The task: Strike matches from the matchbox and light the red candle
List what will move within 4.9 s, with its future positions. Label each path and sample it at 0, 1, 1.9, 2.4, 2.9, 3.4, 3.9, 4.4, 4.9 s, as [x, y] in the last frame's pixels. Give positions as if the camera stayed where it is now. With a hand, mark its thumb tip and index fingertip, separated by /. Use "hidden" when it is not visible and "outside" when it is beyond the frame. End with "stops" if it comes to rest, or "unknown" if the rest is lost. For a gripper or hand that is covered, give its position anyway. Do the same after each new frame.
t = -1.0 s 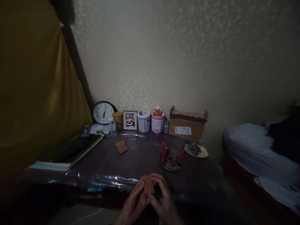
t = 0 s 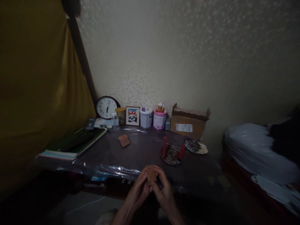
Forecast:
brown matchbox: [151, 175] [151, 176] [152, 175] [151, 175] [151, 174] [151, 179] [151, 185] [151, 190] [152, 194]
left hand: [147, 172]/[151, 167] [147, 172]/[151, 167] [148, 172]/[151, 166] [148, 173]/[151, 166] [148, 174]/[151, 166] [147, 175]/[152, 168] [148, 178]/[155, 176] [149, 181]/[157, 186] [150, 186]/[158, 193]
right hand: [153, 180]/[152, 170] [153, 179]/[151, 170] [152, 177]/[151, 170] [153, 177]/[150, 171] [154, 181]/[150, 171] [158, 176]/[156, 175] [159, 177]/[156, 178] [159, 184]/[154, 185] [160, 190]/[158, 193]

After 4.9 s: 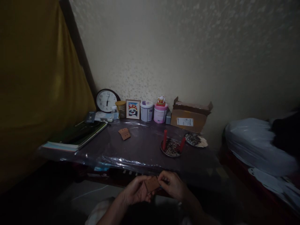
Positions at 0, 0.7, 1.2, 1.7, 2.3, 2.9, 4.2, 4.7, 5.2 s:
brown matchbox: [152, 184] [151, 179] [152, 179] [153, 179] [153, 178] [153, 177] [152, 177] [151, 171] [150, 168]
left hand: [151, 176]/[158, 183] [148, 173]/[156, 167] [150, 173]/[156, 166] [150, 174]/[156, 167] [150, 174]/[156, 167] [149, 173]/[155, 165] [149, 173]/[153, 164] [148, 169]/[151, 161] [146, 166]/[149, 158]
right hand: [160, 180]/[158, 182] [169, 167]/[164, 168] [168, 171]/[163, 170] [168, 171]/[163, 170] [168, 172]/[162, 171] [168, 170]/[162, 169] [165, 166]/[169, 168] [163, 168]/[162, 169] [154, 175]/[154, 167]

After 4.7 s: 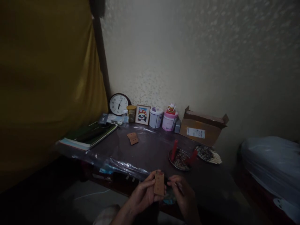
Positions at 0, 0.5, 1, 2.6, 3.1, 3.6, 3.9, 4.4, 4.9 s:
brown matchbox: [159, 184] [158, 180] [159, 182] [160, 178] [163, 179] [162, 177] [161, 177] [165, 181] [159, 187]
wooden matchstick: [177, 186] [167, 184] [165, 183] [177, 175] [181, 178] [177, 175] [175, 175] [178, 174] [177, 177]
left hand: [156, 180]/[160, 172] [154, 177]/[158, 169] [154, 177]/[159, 172] [155, 178]/[158, 172] [156, 179]/[160, 174] [157, 180]/[160, 175] [157, 181]/[159, 174] [157, 184]/[161, 179] [151, 193]/[155, 187]
right hand: [173, 182]/[171, 183] [162, 189]/[163, 179] [162, 189]/[163, 177] [176, 182]/[175, 175] [181, 177]/[179, 174] [182, 176]/[180, 175] [180, 176]/[178, 174] [183, 176]/[180, 175] [182, 178]/[179, 175]

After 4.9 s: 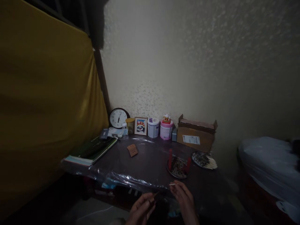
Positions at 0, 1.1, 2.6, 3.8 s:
wooden matchstick: [172, 184] [158, 193] [166, 184] [167, 182]
left hand: [148, 201]/[152, 196] [148, 197]/[150, 191] [148, 194]/[150, 190] [148, 193]/[150, 190]
right hand: [176, 185]/[174, 183] [164, 200]/[159, 196] [171, 188]/[168, 187] [172, 188]/[170, 187]

